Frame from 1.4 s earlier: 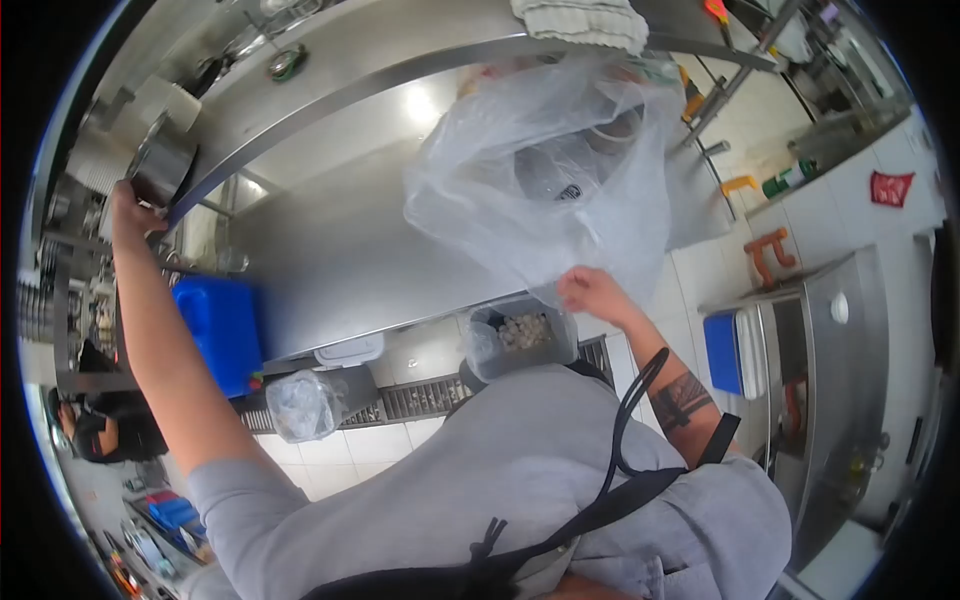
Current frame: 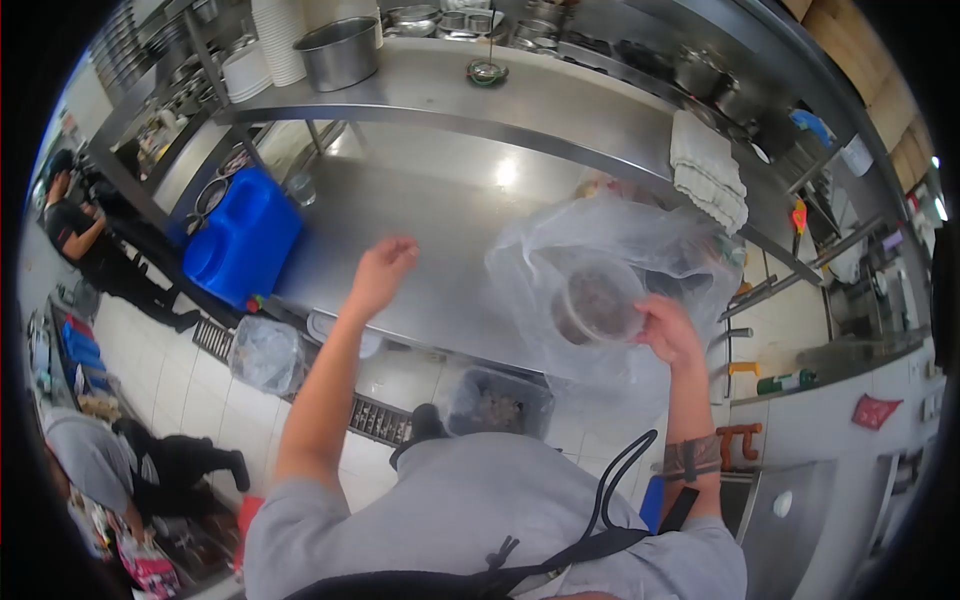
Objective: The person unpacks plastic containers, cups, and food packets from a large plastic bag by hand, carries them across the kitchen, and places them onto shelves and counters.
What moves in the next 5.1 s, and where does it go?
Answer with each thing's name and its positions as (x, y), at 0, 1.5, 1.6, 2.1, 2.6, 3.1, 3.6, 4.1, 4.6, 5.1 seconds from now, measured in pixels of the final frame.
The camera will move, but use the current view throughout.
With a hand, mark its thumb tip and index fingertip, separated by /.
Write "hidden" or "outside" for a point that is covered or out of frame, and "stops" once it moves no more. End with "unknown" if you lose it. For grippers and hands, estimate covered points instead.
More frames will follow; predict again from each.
large translucent plastic bag: (615, 285) (615, 285) (625, 298) (645, 310) (629, 304) stops
clear round container of brown food: (597, 303) (414, 36) stops
clear round container of dark food: hidden hidden hidden (687, 231) (687, 231) (659, 235) (675, 262) (685, 305) (708, 321) (709, 337)
stack of clear lidded food containers: hidden hidden hidden (656, 252) (656, 252) (640, 253) (659, 289) (670, 336) (679, 346) (673, 368)
left hand: (414, 255)/(413, 248) (521, 361)/(523, 352) (569, 332)/(569, 317) (622, 218)/(628, 175) (614, 300)/(612, 273) (566, 417)/(563, 398) (589, 398)/(585, 383) (697, 312)/(678, 285) (660, 335)/(640, 325) (701, 325)/(682, 309)
right hand: (644, 300)/(638, 297) (653, 321)/(648, 319) (670, 311)/(671, 304) (726, 258)/(736, 241) (660, 245)/(655, 244) (651, 250)/(648, 249) (667, 290)/(670, 293) (679, 341)/(680, 341) (693, 353)/(690, 355) (687, 370)/(683, 368)

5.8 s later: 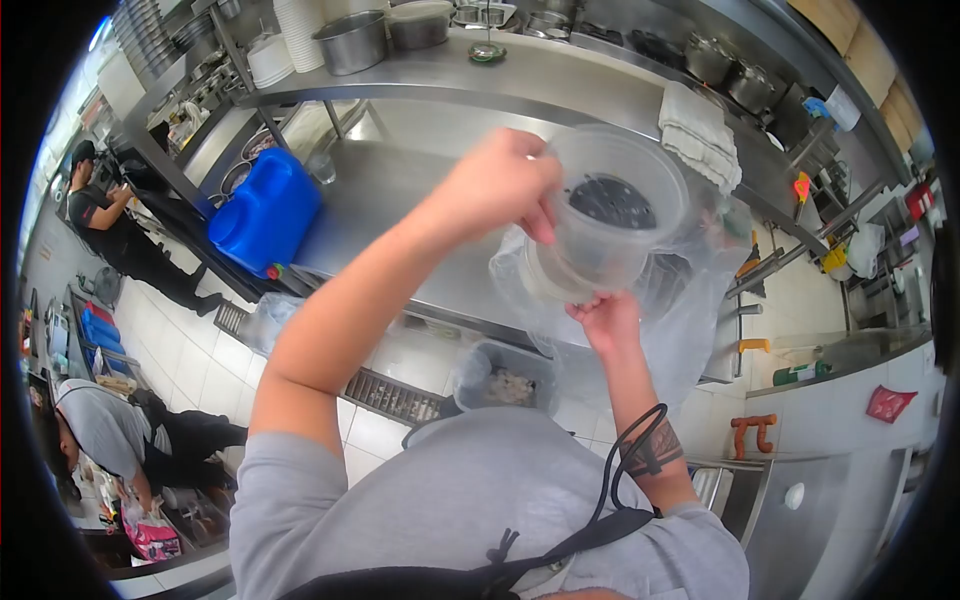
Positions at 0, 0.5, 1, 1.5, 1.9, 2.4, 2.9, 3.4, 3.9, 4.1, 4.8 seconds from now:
clear round container of brown food: (420, 26) (420, 26) (420, 26) (428, 10) outside (340, 78) (373, 239) (348, 248) (348, 248) (358, 254) (384, 355)
clear round container of dark food: (612, 198) (437, 42) (436, 48) (436, 48) (436, 48) hidden hidden hidden hidden hidden hidden
stack of clear lidded food containers: (570, 273) (561, 262) (561, 285) (564, 302) (553, 297) (524, 277) (466, 259) (390, 209) (369, 208) (378, 208) (389, 296)
left hand: (556, 176)/(559, 176) (388, 33)/(391, 43) (393, 15)/(396, 24) (399, 13)/(411, 8) outside (288, 102)/(302, 91) (366, 268)/(371, 262) (331, 221)/(348, 229) (338, 213)/(355, 222) (360, 241)/(364, 240) (386, 344)/(377, 343)
right hand: (602, 289)/(602, 290) (576, 303)/(574, 300) (587, 309)/(569, 299) (592, 321)/(577, 309) (577, 321)/(562, 312) (550, 304)/(532, 297) (494, 287)/(492, 288) (424, 232)/(426, 236) (410, 222)/(410, 226) (416, 212)/(428, 218) (425, 288)/(415, 293)

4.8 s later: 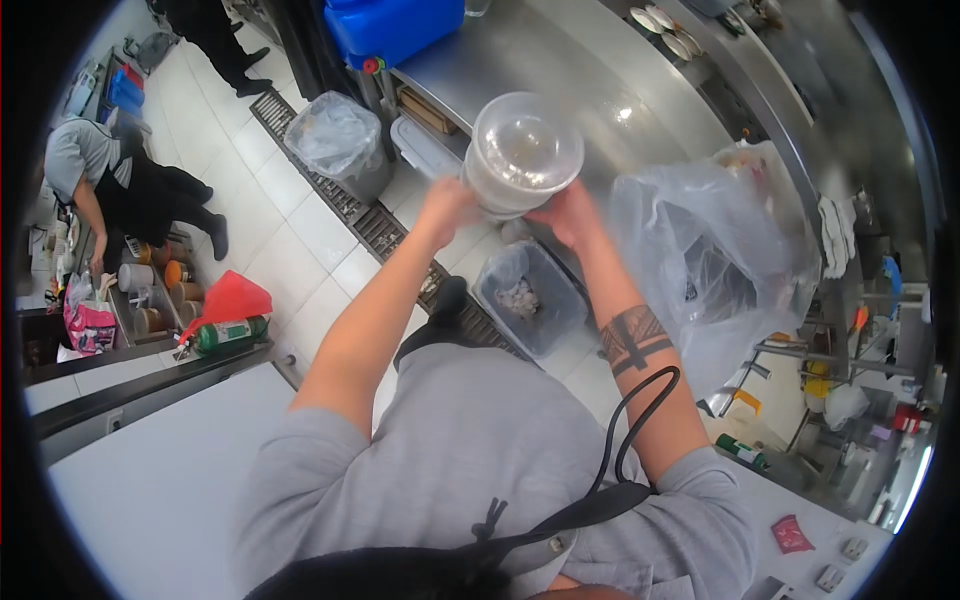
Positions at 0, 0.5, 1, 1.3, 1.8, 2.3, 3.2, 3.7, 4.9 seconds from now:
clear round container of brown food: (499, 207) hidden hidden hidden (330, 319) (306, 247) (368, 163) (375, 158) (363, 159)
stack of clear lidded food containers: (523, 150) (546, 303) (566, 376) (508, 356) (399, 311) (369, 254) (413, 143) (385, 118) (390, 126)
left hand: (477, 196)/(467, 190) (500, 320)/(502, 311) (521, 362)/(521, 357) (457, 359)/(450, 358) (345, 319)/(334, 318) (320, 251)/(316, 249) (370, 155)/(376, 151) (363, 150)/(373, 143) (361, 153)/(370, 146)
right hand: (561, 166)/(539, 163) (597, 329)/(575, 313) (588, 391)/(574, 378) (536, 357)/(521, 352) (413, 291)/(400, 297) (393, 238)/(382, 245) (420, 164)/(419, 161) (417, 143)/(419, 139) (449, 67)/(454, 65)

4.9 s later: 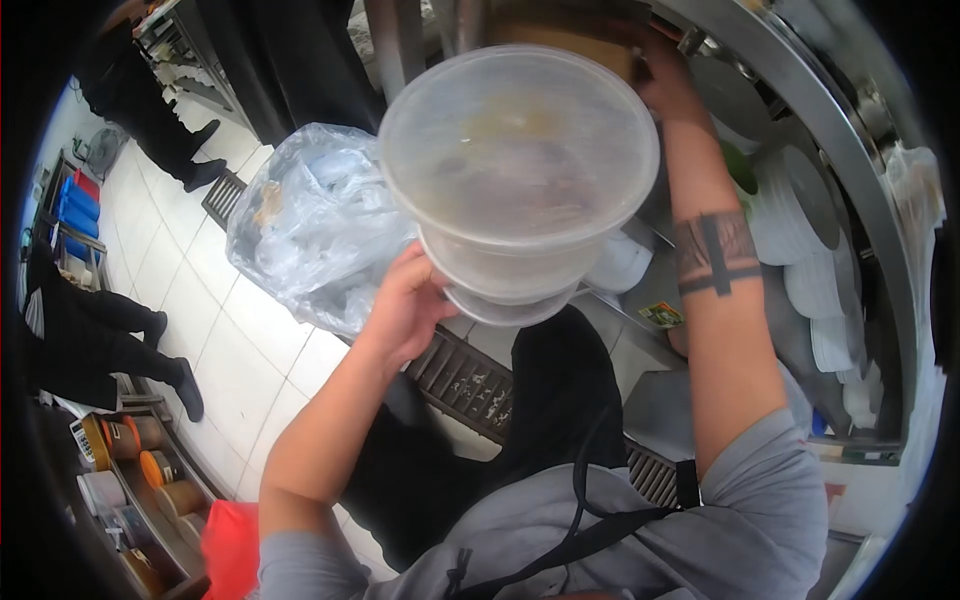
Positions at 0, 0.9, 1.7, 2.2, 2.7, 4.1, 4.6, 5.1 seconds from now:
clear round container of brown food: (507, 304) hidden hidden hidden hidden outside outside outside
stack of clear lidded food containers: (518, 168) hidden hidden hidden hidden outside outside outside
right hand: (622, 22)/(611, 25) (609, 373)/(612, 353) (84, 130)/(95, 144) (159, 36)/(166, 44) outside outside outside outside

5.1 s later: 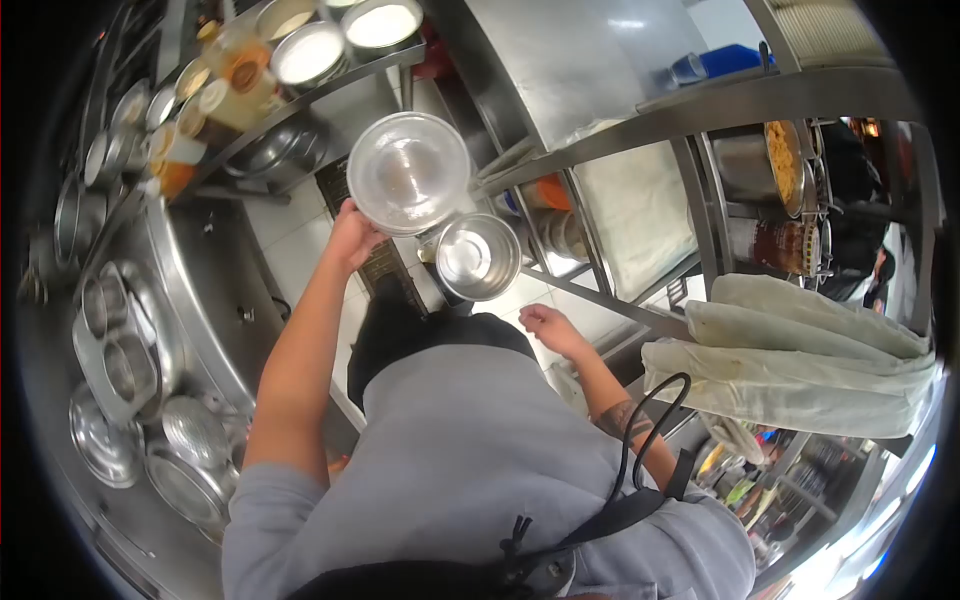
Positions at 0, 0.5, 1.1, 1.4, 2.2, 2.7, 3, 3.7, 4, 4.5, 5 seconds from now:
clear round container of brown food: (408, 236) (419, 136) (468, 108) hidden hidden hidden hidden hidden hidden hidden hidden
stack of clear lidded food containers: (408, 172) (461, 129) (495, 127) hidden hidden hidden hidden hidden hidden hidden hidden
left hand: (374, 224)/(372, 204) (417, 145)/(413, 134) (464, 117)/(460, 108) (497, 116)/(494, 110) (408, 201)/(403, 198) (538, 318)/(532, 310) (603, 375)/(600, 367) (728, 313)/(729, 307) (777, 296)/(775, 294) (725, 199)/(719, 194) (797, 203)/(795, 204)
right hand: (520, 330)/(519, 325) (526, 284)/(525, 285) (507, 275)/(508, 278) (513, 273)/(514, 277) (561, 309)/(556, 310) (577, 422)/(570, 424) (615, 425)/(607, 422) (693, 352)/(683, 349) (732, 332)/(726, 327) (762, 291)/(754, 286) (786, 226)/(778, 223)

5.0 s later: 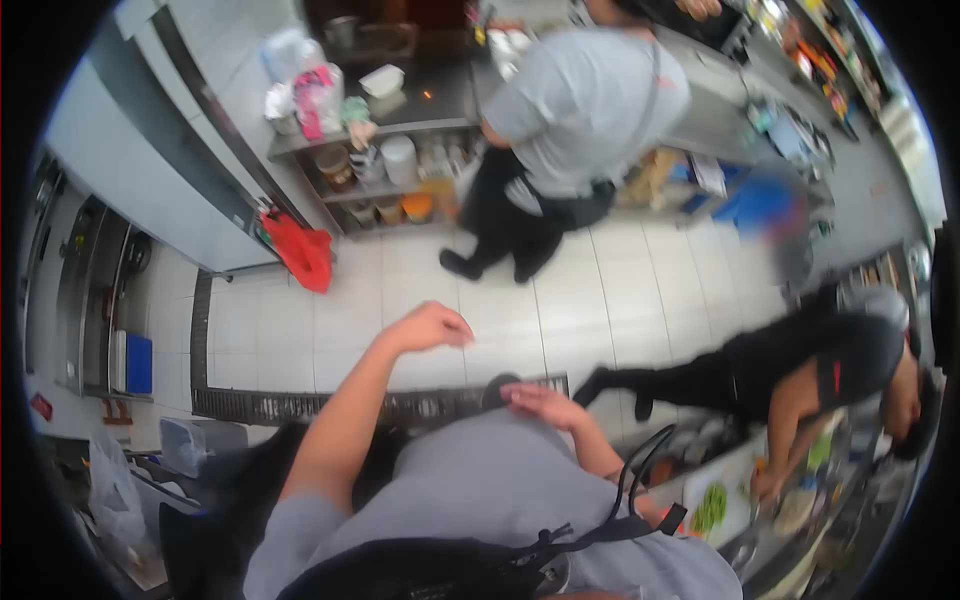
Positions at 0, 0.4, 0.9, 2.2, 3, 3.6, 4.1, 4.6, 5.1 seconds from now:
clear plastic cup with dark logo: hidden hidden hidden hidden (115, 488) (113, 529) (221, 591) outside outside
left hand: (462, 346)/(463, 343) (227, 275)/(232, 240) (90, 296)/(82, 289) unknown
right hand: (514, 396)/(504, 392) (377, 270)/(375, 279) (260, 288)/(269, 292) (119, 389)/(126, 395) (95, 433)/(101, 436) (112, 438)/(119, 440) (128, 453)/(135, 453) (125, 457)/(131, 458) (109, 480)/(107, 477)

